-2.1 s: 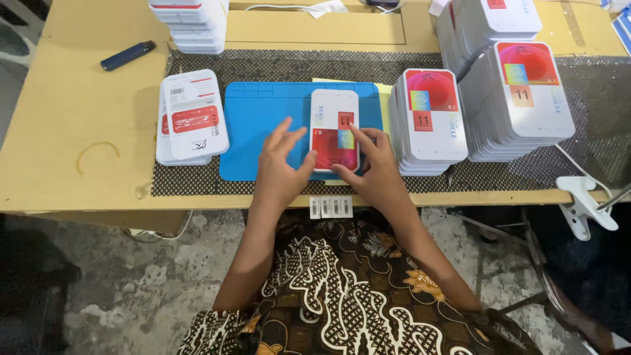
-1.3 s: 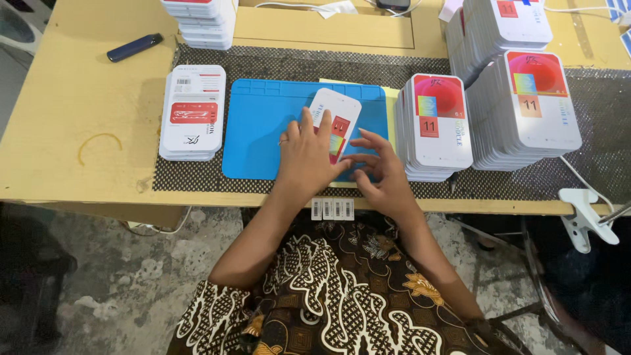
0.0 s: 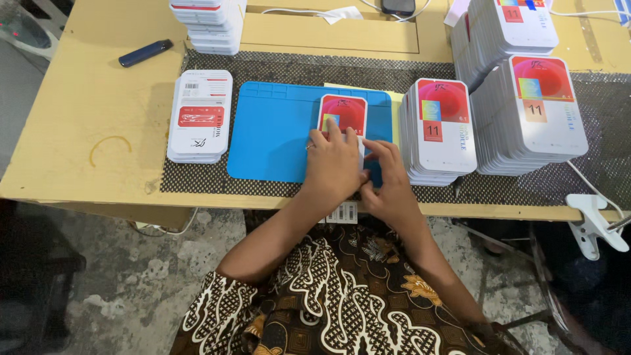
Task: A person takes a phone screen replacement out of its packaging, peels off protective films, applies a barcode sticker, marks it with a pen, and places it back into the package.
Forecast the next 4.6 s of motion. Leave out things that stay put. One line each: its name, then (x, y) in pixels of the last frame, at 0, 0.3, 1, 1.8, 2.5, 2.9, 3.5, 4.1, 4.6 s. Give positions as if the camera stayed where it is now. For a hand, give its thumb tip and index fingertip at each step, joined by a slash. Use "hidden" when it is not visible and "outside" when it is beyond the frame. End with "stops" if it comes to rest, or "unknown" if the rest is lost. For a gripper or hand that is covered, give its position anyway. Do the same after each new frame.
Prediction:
white and red screen package with foam-lined lid: (344, 120) (346, 118) (322, 127) (303, 122) (301, 127) stops
phone replacement screen: hidden hidden (343, 132) (345, 133) (345, 123) (357, 124) (358, 137) stops
left hand: (367, 175)/(349, 135) (365, 167)/(352, 133) (282, 146)/(270, 121) (341, 177)/(323, 134) (343, 168)/(318, 121) (342, 160)/(339, 124) (334, 168)/(333, 141) (336, 169)/(337, 159) (336, 170)/(337, 157)
right hand: (371, 189)/(363, 146) (377, 184)/(375, 147) (351, 158)/(360, 128) (368, 106)/(373, 107) (370, 97)/(376, 89) (359, 152)/(362, 136) (356, 165)/(362, 150) stops

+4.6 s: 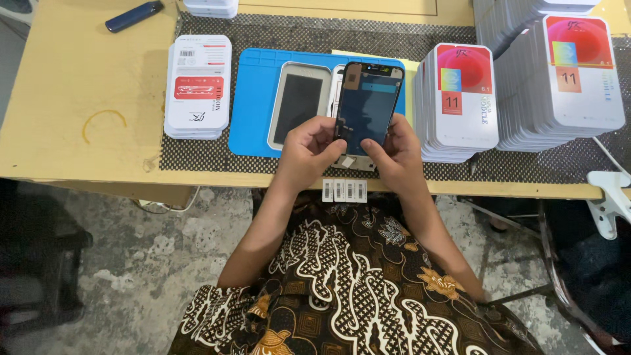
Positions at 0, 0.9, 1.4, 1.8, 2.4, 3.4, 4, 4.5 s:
phone replacement screen: (368, 114) (370, 112) (374, 115) (374, 115) (374, 115) (374, 117) (375, 115) (387, 107)
left hand: (345, 148)/(346, 135) (334, 144)/(343, 127) (342, 149)/(354, 134) (342, 151)/(352, 134) (351, 161)/(350, 131) (339, 148)/(346, 118) (341, 143)/(350, 118) (351, 157)/(353, 112)
right hand: (365, 143)/(372, 127) (372, 136)/(378, 116) (357, 152)/(393, 100) (362, 146)/(392, 102) (364, 145)/(394, 101) (358, 146)/(392, 108) (363, 140)/(392, 109) (381, 131)/(407, 101)

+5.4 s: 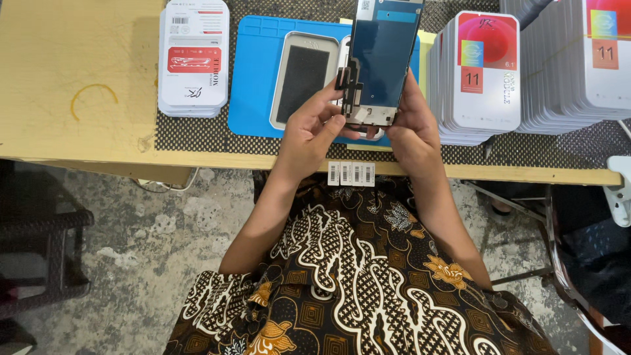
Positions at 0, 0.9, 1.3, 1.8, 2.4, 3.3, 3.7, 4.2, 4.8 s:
phone replacement screen: (381, 59) (391, 67) (385, 61) (377, 65) (370, 70) (379, 62) (373, 65) (376, 72) (359, 92)
left hand: (345, 122)/(348, 86) (342, 126)/(347, 90) (344, 125)/(348, 85) (344, 132)/(344, 90) (344, 129)/(344, 91) (359, 130)/(343, 84) (342, 120)/(345, 90) (339, 123)/(345, 97) (325, 119)/(341, 113)
right hand: (388, 135)/(401, 72) (390, 137)/(411, 83) (391, 135)/(407, 77) (392, 138)/(403, 79) (385, 132)/(399, 74) (368, 130)/(406, 73) (383, 125)/(402, 76) (403, 122)/(399, 89) (393, 131)/(385, 109)

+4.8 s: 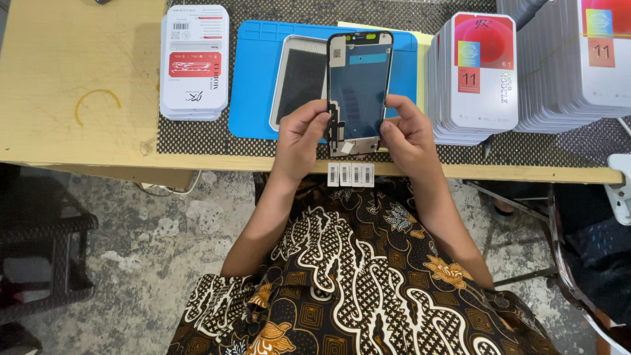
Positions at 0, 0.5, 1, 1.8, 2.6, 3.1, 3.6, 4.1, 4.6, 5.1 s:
phone replacement screen: (357, 94) (369, 103) (368, 116) (366, 120) (358, 141) stops
left hand: (323, 121)/(338, 115) (336, 126)/(349, 126) (339, 130)/(346, 135) (334, 120)/(341, 98) (337, 140)/(353, 93) (337, 141)/(354, 90) (338, 143)/(354, 97) stops
right hand: (391, 132)/(382, 111) (398, 126)/(387, 121) (400, 122)/(381, 120) (394, 132)/(382, 126) (383, 146)/(383, 98) (384, 147)/(384, 95) (382, 147)/(377, 99) (382, 147)/(379, 103) stops

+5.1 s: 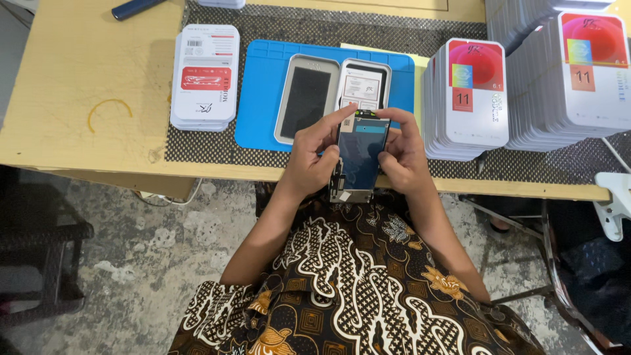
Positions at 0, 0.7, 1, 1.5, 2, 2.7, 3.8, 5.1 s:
phone replacement screen: (360, 156) (359, 155) (359, 156) (360, 156) (361, 154) (369, 143) (396, 125) (405, 110)
left hand: (337, 152)/(354, 111) (337, 152)/(353, 111) (338, 153)/(354, 110) (337, 153)/(353, 111) (337, 148)/(343, 131) (335, 142)/(338, 108) (346, 149)/(366, 142) (355, 145)/(368, 136)
right hand: (379, 159)/(380, 119) (380, 160)/(380, 118) (380, 160)/(380, 118) (380, 160)/(377, 115) (383, 159)/(385, 111) (391, 151)/(417, 92) (415, 145)/(463, 98) (425, 148)/(454, 99)

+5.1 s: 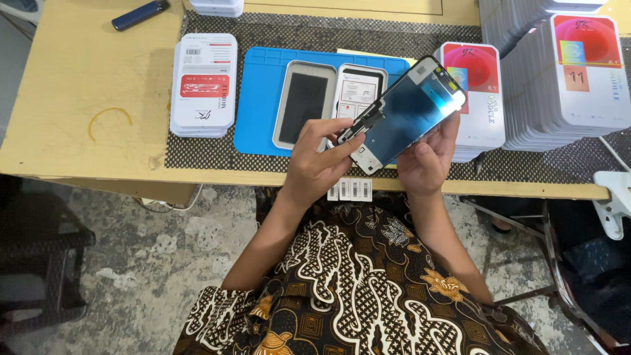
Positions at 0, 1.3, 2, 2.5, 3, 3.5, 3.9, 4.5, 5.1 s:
phone replacement screen: (402, 114) (370, 108) (383, 128) (383, 130) (372, 122) (358, 111) (374, 122) (366, 112) (356, 105)
left hand: (353, 150)/(365, 141) (328, 135)/(335, 129) (340, 151)/(344, 145) (337, 150)/(342, 146) (325, 140)/(332, 131) (314, 138)/(319, 129) (328, 145)/(333, 141) (319, 137)/(326, 125) (313, 135)/(316, 121)
right hand: (423, 151)/(451, 103) (432, 132)/(444, 100) (450, 143)/(455, 139) (447, 141)/(449, 144) (432, 143)/(429, 149) (427, 139)/(433, 123) (435, 133)/(443, 122) (420, 133)/(419, 134) (432, 126)/(435, 107)

